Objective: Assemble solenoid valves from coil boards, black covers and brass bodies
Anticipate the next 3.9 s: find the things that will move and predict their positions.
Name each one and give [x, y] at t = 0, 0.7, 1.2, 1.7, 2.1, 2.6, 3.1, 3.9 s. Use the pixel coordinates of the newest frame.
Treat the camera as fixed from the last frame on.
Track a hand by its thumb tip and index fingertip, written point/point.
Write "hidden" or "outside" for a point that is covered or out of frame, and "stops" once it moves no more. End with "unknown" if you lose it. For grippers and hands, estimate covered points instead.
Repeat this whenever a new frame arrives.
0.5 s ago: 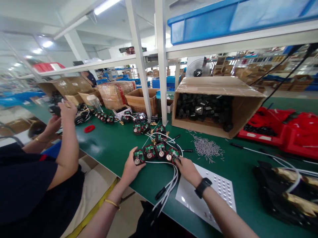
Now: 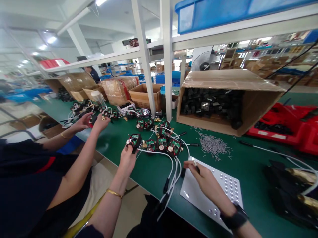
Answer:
coil board valve assembly with brass body and white cable: [134, 142] [206, 180] [204, 189] [206, 191] [215, 219] [214, 221] [210, 206] [205, 192]
metal tweezers: [196, 167] hidden hidden [232, 212] outside outside [267, 235] [245, 211]
left hand: [132, 144]/[135, 140] [179, 171]/[193, 185] [202, 200]/[196, 173] [213, 204]/[200, 178] outside/[224, 217] outside/[224, 203] [216, 231]/[212, 193] [209, 209]/[197, 175]
right hand: [188, 165]/[183, 164] [200, 184]/[205, 173] [207, 196]/[208, 181] [235, 212]/[227, 196] [279, 228]/[247, 224] [243, 215]/[240, 219] [242, 216]/[245, 221] [233, 201]/[232, 204]

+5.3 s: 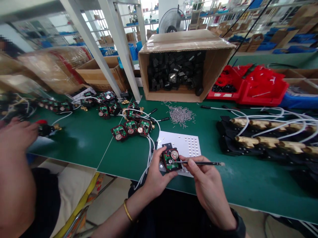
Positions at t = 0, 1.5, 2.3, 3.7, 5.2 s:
coil board valve assembly with brass body and white cable: [170, 159] [169, 165] [170, 167] [173, 163] [174, 162]
metal tweezers: [200, 163] [185, 162] [184, 152] [181, 144] [183, 150]
small round white pad: [170, 161] [166, 166] [167, 171] [170, 165] [171, 164]
left hand: [176, 172]/[164, 149] [163, 169]/[166, 155] [167, 160]/[165, 158] [170, 153]/[167, 155] [170, 152]/[167, 154]
right hand: [190, 159]/[189, 161] [176, 166]/[171, 161] [175, 158]/[175, 160] [174, 147]/[179, 154] [180, 154]/[179, 158]

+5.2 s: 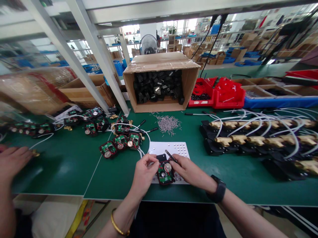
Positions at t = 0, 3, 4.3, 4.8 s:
black plastic cover: hidden [211, 167] [166, 170] [171, 169]
metal tweezers: [172, 158] hidden [182, 167] [184, 168]
left hand: [160, 162]/[158, 164] [177, 174]/[165, 158] [172, 183]/[158, 161] [166, 157]/[169, 157]
right hand: [170, 162]/[170, 167] [210, 170]/[208, 157] [167, 180]/[169, 166] [171, 176]/[173, 165]

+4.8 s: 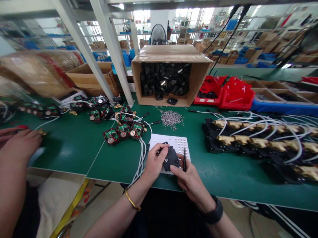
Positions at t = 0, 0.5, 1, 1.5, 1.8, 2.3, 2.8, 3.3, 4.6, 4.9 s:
coil board valve assembly with brass body and white cable: [170, 159] [170, 156] [169, 155] [167, 158] [168, 159] [168, 161] [167, 161] [167, 152] outside outside
black plastic cover: [171, 159] [171, 157] [170, 155] [168, 159] [169, 160] [168, 162] [167, 162] [169, 154] [189, 227] [186, 233]
metal tweezers: [184, 159] [183, 159] [182, 158] [181, 162] [181, 163] [179, 162] [180, 161] [188, 153] [187, 150] [187, 150]
left hand: [168, 148]/[170, 148] [164, 148]/[163, 142] [167, 153]/[163, 138] [164, 155]/[162, 140] [164, 156]/[167, 149] [165, 157]/[162, 143] [165, 160]/[163, 147] [165, 148]/[163, 142] [182, 234]/[188, 208] outside/[187, 216]
right hand: [171, 165]/[173, 156] [166, 163]/[171, 155] [166, 162]/[171, 156] [164, 169]/[170, 158] [166, 166]/[169, 157] [163, 170]/[169, 157] [163, 172]/[170, 159] [189, 148]/[188, 149] outside/[186, 215] outside/[181, 217]

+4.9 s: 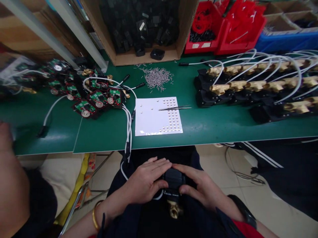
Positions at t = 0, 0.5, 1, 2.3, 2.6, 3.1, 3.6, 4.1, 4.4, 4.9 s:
coil board valve assembly with brass body and white cable: [173, 188] [172, 190] [174, 190] [177, 184] [176, 184] [178, 189] [176, 190] [180, 168] [154, 120] [155, 119]
black plastic cover: [173, 177] [172, 180] [174, 180] [176, 172] [176, 175] [178, 180] [176, 181] [183, 158] [153, 127] [154, 125]
left hand: [167, 185]/[175, 165] [166, 189]/[173, 170] [167, 186]/[174, 169] [173, 171]/[174, 166] [170, 173]/[174, 166] [172, 186]/[177, 168] [171, 188]/[175, 172] [151, 188]/[152, 157] [97, 83]/[109, 82] [136, 97]/[141, 98]
right hand: [178, 189]/[170, 167] [179, 191]/[168, 171] [179, 194]/[170, 171] [180, 175]/[175, 164] [181, 186]/[174, 167] [185, 197]/[176, 171] [183, 195]/[174, 173] [184, 169]/[177, 152] [154, 123]/[164, 121] [165, 118]/[167, 122]

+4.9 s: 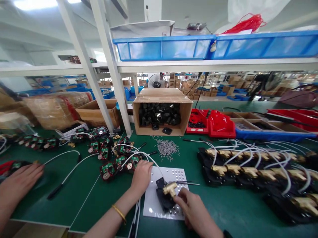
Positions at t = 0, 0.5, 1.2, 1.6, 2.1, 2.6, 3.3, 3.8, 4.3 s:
coil board valve assembly with brass body and white cable: [167, 193] [167, 190] [167, 190] [167, 190] [167, 190] [163, 190] hidden hidden [162, 185]
black plastic cover: [165, 200] [166, 197] [166, 197] [166, 197] [166, 197] [162, 198] hidden hidden [163, 194]
left hand: [152, 166]/[155, 167] [164, 158]/[163, 160] [156, 190]/[154, 190] [156, 189]/[156, 190] [155, 189]/[158, 188] [151, 189]/[157, 181] [163, 152]/[165, 151] unknown
right hand: [175, 193]/[178, 200] [171, 158]/[173, 158] [178, 192]/[180, 192] [178, 193]/[178, 197] [179, 200]/[175, 202] [173, 208]/[167, 209] [173, 154]/[172, 151] [174, 158]/[175, 153] [171, 153]/[172, 152]

